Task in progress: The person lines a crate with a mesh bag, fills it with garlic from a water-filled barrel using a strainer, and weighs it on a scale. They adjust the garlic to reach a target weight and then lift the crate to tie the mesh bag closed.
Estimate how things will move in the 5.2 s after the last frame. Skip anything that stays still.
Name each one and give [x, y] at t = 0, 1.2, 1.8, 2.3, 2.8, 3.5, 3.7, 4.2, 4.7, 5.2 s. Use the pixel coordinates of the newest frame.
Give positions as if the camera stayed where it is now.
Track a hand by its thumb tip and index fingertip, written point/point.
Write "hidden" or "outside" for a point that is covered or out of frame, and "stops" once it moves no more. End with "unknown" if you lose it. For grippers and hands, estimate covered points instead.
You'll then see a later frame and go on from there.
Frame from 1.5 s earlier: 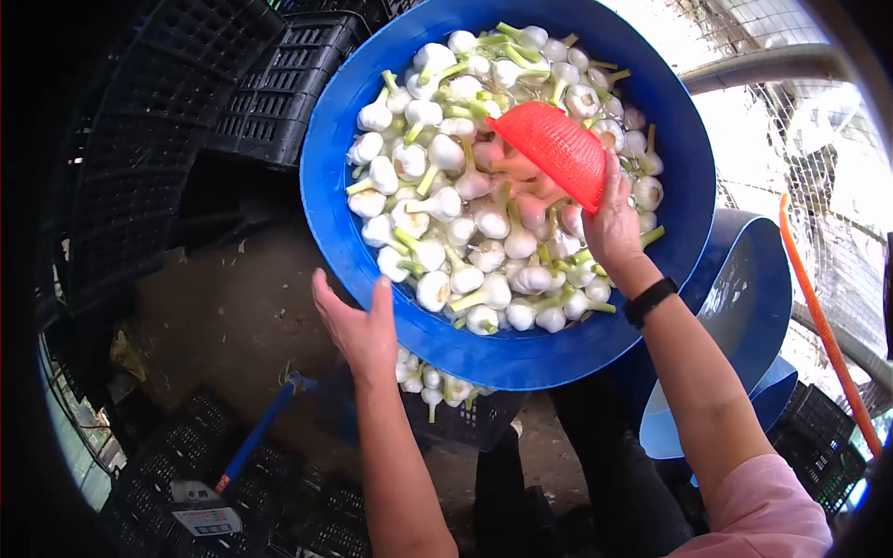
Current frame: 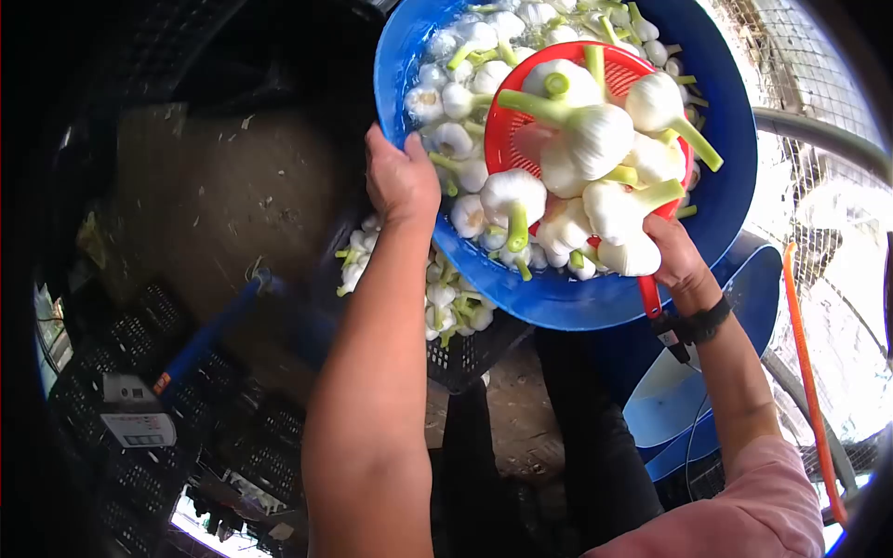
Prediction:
red plastic strainer: [586, 151] [554, 279] [563, 154] [548, 164] [518, 170] [559, 150] [592, 141] [566, 331] [525, 365] [626, 172]
left hand: [415, 137]/[384, 123] [416, 416]/[406, 402] [444, 178]/[413, 176] [450, 188]/[412, 183] [440, 186]/[406, 181] [428, 198]/[405, 185] [428, 197]/[404, 183] [425, 424]/[419, 412] [434, 464]/[427, 455] [454, 247]/[414, 236]
right hand: [631, 212]/[609, 193] [567, 415]/[574, 384] [599, 173]/[607, 147] [585, 171]/[578, 167] [568, 163]/[555, 156] [628, 176]/[611, 164] [647, 195]/[629, 179] [558, 451]/[551, 426] [512, 431]/[529, 419] [659, 240]/[694, 199]

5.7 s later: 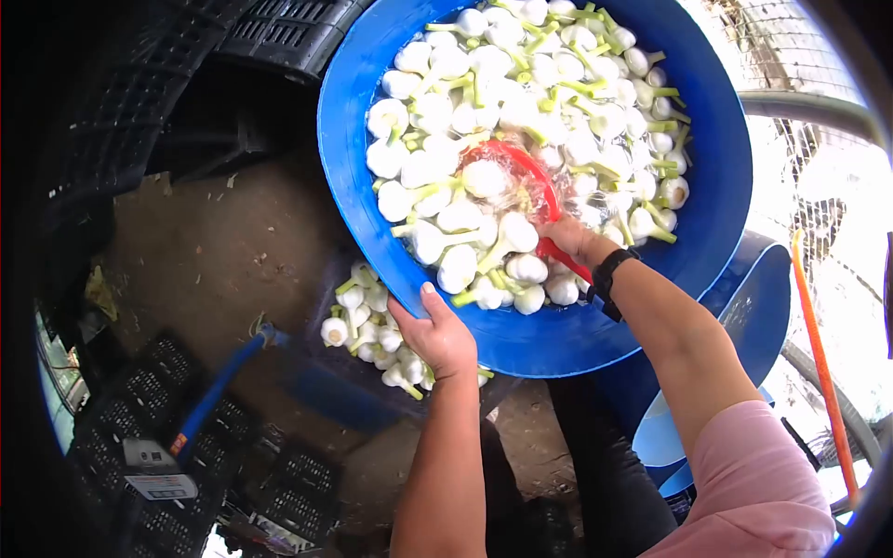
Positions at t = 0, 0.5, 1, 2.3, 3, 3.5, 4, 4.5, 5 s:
red plastic strainer: [505, 193] [515, 216] [587, 208] [520, 401] [579, 380] [575, 254] stops
black crate lined with purple mesh: [393, 342] [393, 342] [393, 342] [393, 342] [393, 342] [415, 335] [424, 334] [442, 407] [342, 431]
left hand: [422, 284]/[397, 281] [416, 285]/[396, 284] [413, 283]/[400, 283] [378, 449]/[372, 436] [435, 492]/[428, 485] [312, 323]/[294, 312] [328, 305]/[314, 296] [338, 452]/[331, 450] [302, 475]/[303, 475]
right hand: [535, 228]/[532, 229] [569, 241]/[557, 236] [653, 288]/[629, 248] [526, 483]/[516, 460] [545, 507]/[545, 485] [521, 417]/[529, 404] [503, 384]/[501, 380] [540, 436]/[539, 422] [352, 420]/[360, 419]

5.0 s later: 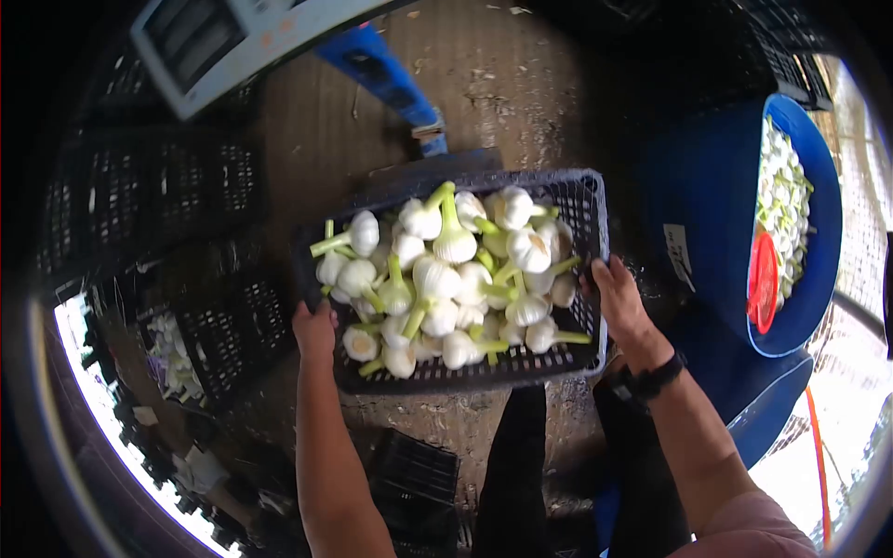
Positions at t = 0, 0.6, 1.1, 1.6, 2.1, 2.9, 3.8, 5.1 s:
black crate lined with purple mesh: [458, 282] [443, 254] stops
white garlic bulb: hidden hidden [347, 294] [521, 428] [560, 449] [470, 491] [741, 381] [784, 216]
left hand: [327, 300]/[325, 301] [372, 277]/[348, 265] [360, 295]/[352, 282] [419, 389]/[410, 375] [365, 264]/[345, 280] [476, 504]/[472, 496] [512, 493]/[501, 488] [754, 167]/[738, 151]
right hand: [593, 262]/[588, 270] [590, 304]/[587, 290] [550, 435]/[540, 424] [522, 392]/[505, 397] [565, 424]/[550, 423] [457, 493]/[455, 474] [764, 368]/[744, 356] [788, 221]/[783, 218]

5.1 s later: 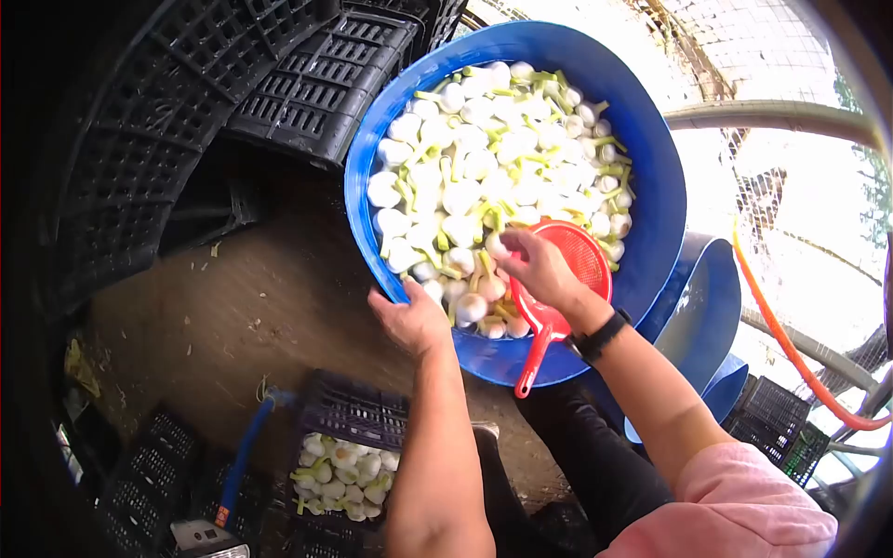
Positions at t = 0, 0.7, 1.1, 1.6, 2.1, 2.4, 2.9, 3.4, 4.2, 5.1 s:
handful of garlic bulbs: hidden [449, 230] [461, 200] [446, 208] [467, 379] [408, 532] [430, 518] [439, 522] hidden hidden
left hand: [404, 280]/[379, 285] [408, 284]/[377, 282] [412, 287]/[378, 285] [412, 282]/[382, 282] [381, 303]/[380, 296] [487, 510]/[477, 508] [512, 530]/[500, 529] [500, 543]/[488, 536] [502, 531]/[492, 527] [494, 530]/[484, 525]
right hand: [501, 259]/[505, 237] [450, 211]/[444, 220] [442, 186]/[448, 174] [430, 206]/[438, 195] [467, 365]/[440, 362] [397, 535]/[383, 511] [407, 512]/[409, 511] [420, 515]/[423, 515] [437, 528]/[439, 522] [450, 537]/[445, 527]

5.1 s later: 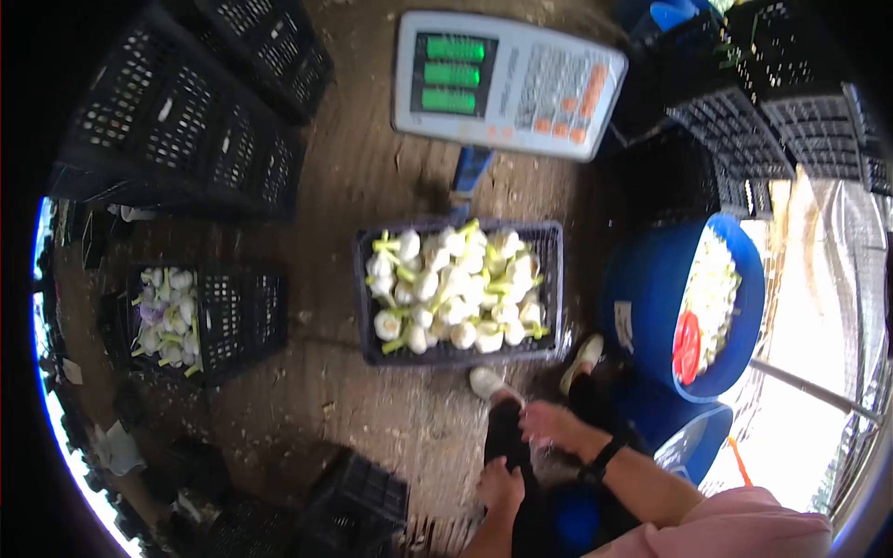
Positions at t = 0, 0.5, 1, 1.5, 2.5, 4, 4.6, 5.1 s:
black crate lined with purple mesh: [459, 293] [459, 293] [459, 293] [459, 293] [459, 293] [459, 293] [458, 295] [460, 312]
left hand: [517, 469]/[502, 460] [530, 463]/[514, 453] [525, 465]/[512, 455] [521, 464]/[510, 456] [530, 457]/[517, 450] [533, 471]/[519, 466] [366, 298]/[350, 295] [357, 323]/[352, 325]
right hand: [533, 422]/[521, 414] [570, 380]/[564, 375] [629, 361]/[621, 359] [698, 315]/[692, 312] [715, 291]/[713, 286] [578, 374]/[575, 364] [552, 276]/[556, 276] [564, 298]/[556, 309]

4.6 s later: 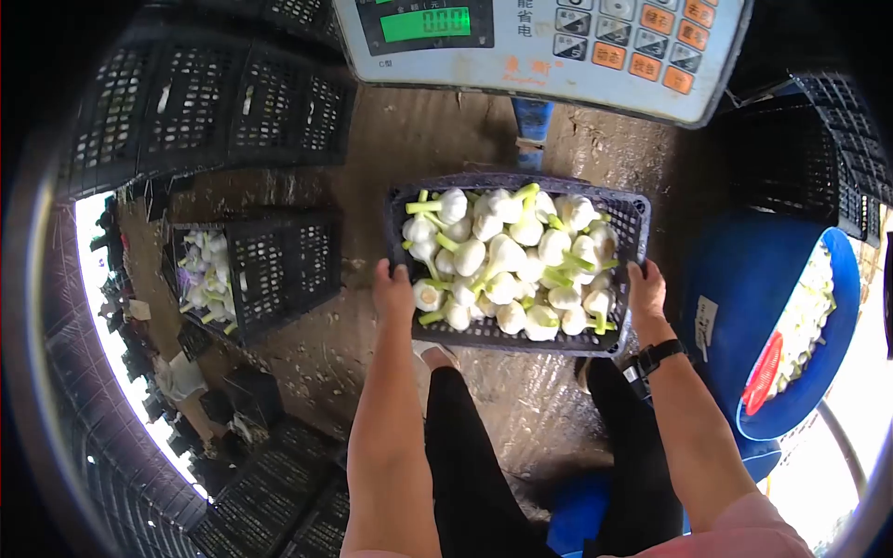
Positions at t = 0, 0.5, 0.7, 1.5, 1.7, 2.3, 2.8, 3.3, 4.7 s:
black crate lined with purple mesh: [516, 265] [511, 291] [448, 394] [162, 362] [173, 317] [178, 297] [177, 286] stops
left hand: [400, 266]/[386, 260] [386, 296]/[383, 296] [324, 406]/[328, 403] [129, 392]/[129, 392] [132, 334]/[132, 333] [135, 289]/[137, 286] [150, 327]/[156, 326] [131, 329]/[135, 318] [132, 319]/[134, 311]
right hand: [630, 263]/[636, 261] [636, 305]/[623, 314] [576, 423]/[574, 421] [124, 382]/[136, 369] [135, 332]/[151, 320] [152, 325]/[158, 313] [119, 363]/[116, 346] [144, 345]/[138, 332] [139, 338]/[138, 330]

